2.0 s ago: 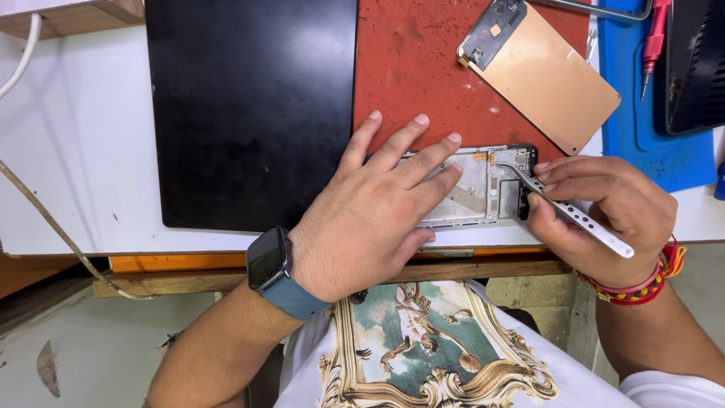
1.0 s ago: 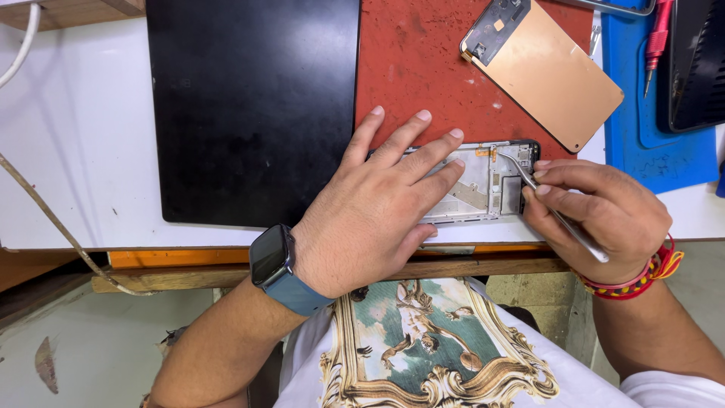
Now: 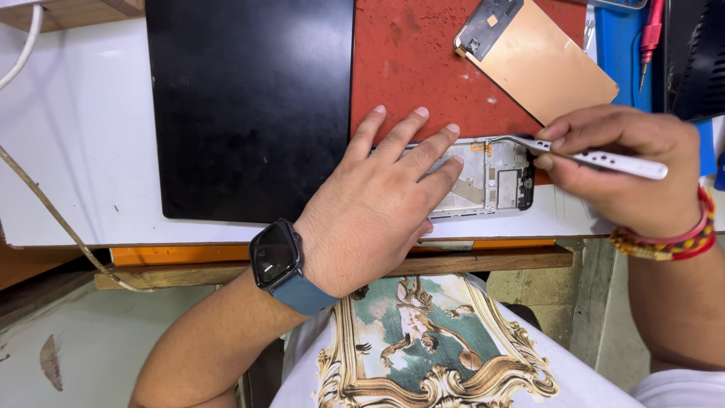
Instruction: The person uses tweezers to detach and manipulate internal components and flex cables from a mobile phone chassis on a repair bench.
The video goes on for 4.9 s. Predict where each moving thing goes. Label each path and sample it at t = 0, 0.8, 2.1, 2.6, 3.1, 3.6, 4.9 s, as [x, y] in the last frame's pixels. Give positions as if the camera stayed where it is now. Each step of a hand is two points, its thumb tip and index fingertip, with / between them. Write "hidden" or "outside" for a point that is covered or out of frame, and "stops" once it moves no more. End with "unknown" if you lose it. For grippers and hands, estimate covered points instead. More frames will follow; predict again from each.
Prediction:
curved metal tweezers: [582, 155] [583, 142] [585, 127] [586, 119] [587, 118] [588, 124] [590, 117]
right hand: [552, 167]/[563, 151] [560, 155]/[574, 146] [562, 141]/[578, 137] [566, 133]/[576, 127] [566, 129]/[575, 120] [565, 136]/[578, 129] [567, 125]/[578, 120]

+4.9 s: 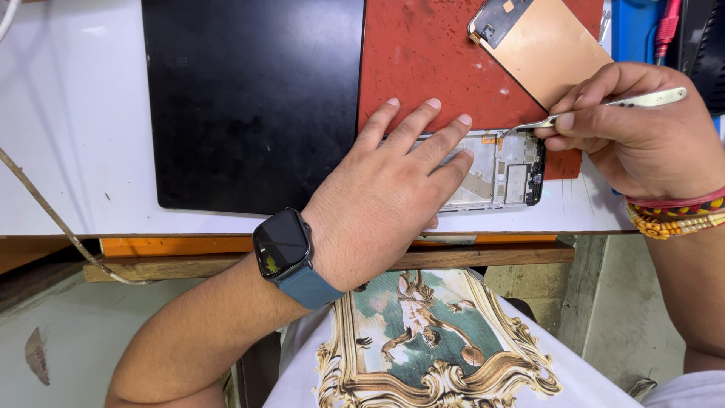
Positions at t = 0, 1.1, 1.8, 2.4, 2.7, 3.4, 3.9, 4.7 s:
curved metal tweezers: [597, 109] [601, 140] [606, 142] [599, 135] [596, 124] [596, 108] [599, 131] [599, 118]
left hand: [430, 208]/[464, 154] [430, 203]/[470, 170] [428, 200]/[466, 170] stops
right hand: [573, 117]/[585, 112] [566, 146]/[589, 136] [580, 143]/[592, 134] [569, 139]/[579, 130] [567, 127]/[574, 126] [576, 117]/[578, 118] [571, 138]/[578, 133] [572, 128]/[579, 129]

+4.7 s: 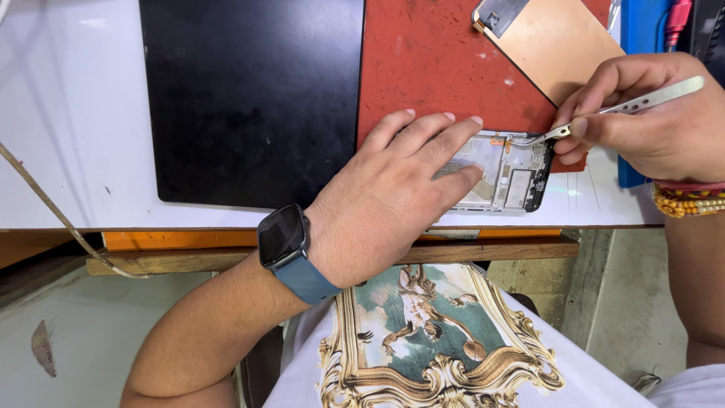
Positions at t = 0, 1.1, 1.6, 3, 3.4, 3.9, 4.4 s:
curved metal tweezers: [608, 112] [620, 118] [611, 125] [612, 137] [609, 139] [613, 114] [609, 131]
right hand: [581, 123]/[588, 124] [590, 133]/[598, 127] [582, 136]/[594, 132] [584, 146]/[595, 134] [579, 145]/[591, 138] [585, 127]/[592, 124] [579, 144]/[590, 134]

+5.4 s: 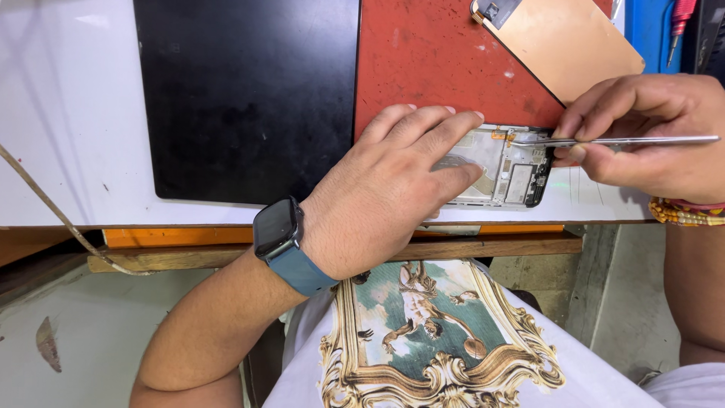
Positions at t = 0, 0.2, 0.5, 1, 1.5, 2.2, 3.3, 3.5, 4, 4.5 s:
curved metal tweezers: [614, 141] [619, 127] [618, 107] [620, 101] [621, 102] [619, 132] [614, 103] [616, 104] [618, 114] [611, 115]
right hand: [583, 148]/[594, 138] [583, 137]/[596, 134] [588, 120]/[593, 120] [595, 115]/[597, 116] [599, 115]/[599, 116] [586, 138]/[599, 125] [591, 109]/[590, 111] [590, 113]/[589, 116] [588, 123]/[591, 115] [587, 119]/[594, 117]

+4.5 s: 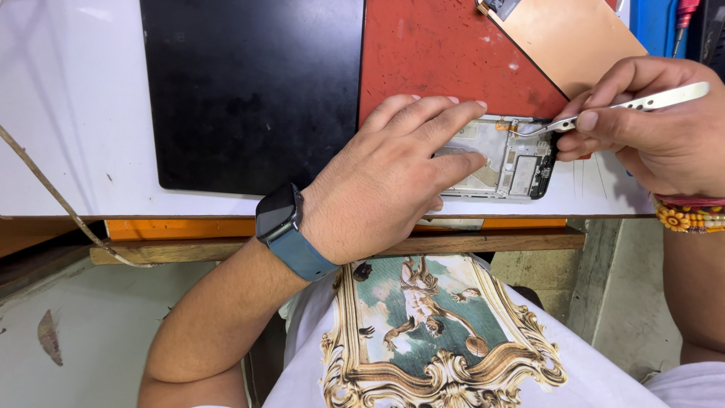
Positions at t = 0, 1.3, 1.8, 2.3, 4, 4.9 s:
curved metal tweezers: [613, 111] [568, 166] [562, 160] [560, 155] [558, 155] [563, 147]
phone chassis: [467, 155] [495, 169] stops
left hand: [436, 190]/[477, 157] [466, 210]/[485, 167] stops
right hand: [589, 115]/[596, 114] [518, 144]/[533, 128] [516, 137]/[528, 140] [519, 134]/[532, 140] [519, 134]/[534, 136] [523, 130]/[535, 132]

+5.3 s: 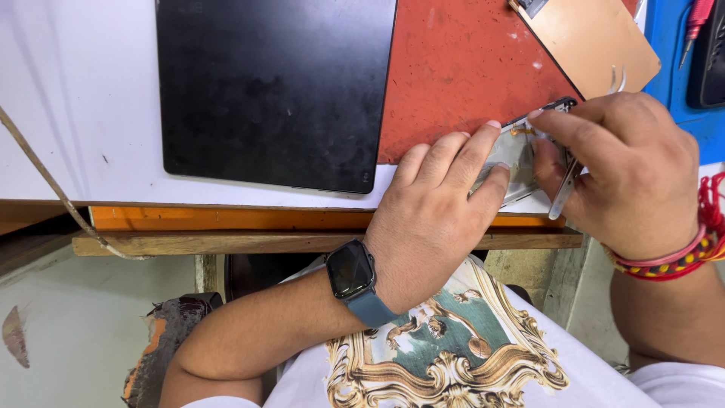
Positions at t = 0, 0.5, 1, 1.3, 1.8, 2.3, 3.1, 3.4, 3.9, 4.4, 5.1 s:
curved metal tweezers: [581, 150] [578, 129] [576, 128] [574, 125] [585, 126] [665, 147] [646, 217] [655, 233] [673, 241] [654, 231] [639, 213]
phone chassis: [510, 165] [507, 164] [508, 166] [507, 167] [508, 168] [504, 168] [537, 169] [538, 160] [530, 145] [512, 148] [513, 159]
left hand: [481, 204]/[497, 168] [478, 202]/[494, 169] [474, 205]/[494, 170] [476, 204]/[494, 170] [474, 205]/[495, 169] [472, 203]/[500, 168] [473, 199]/[529, 153] [463, 190]/[521, 162] [454, 176]/[516, 149] [463, 186]/[516, 154] [473, 192]/[521, 162]
right hand: [549, 145]/[545, 122] [554, 154]/[516, 127] [548, 146]/[526, 123] [549, 143]/[529, 121] [536, 124]/[547, 114] [625, 146]/[629, 118] [626, 223]/[635, 206] [622, 233]/[648, 212] [631, 228]/[672, 214] [598, 215]/[651, 203] [579, 198]/[632, 182]

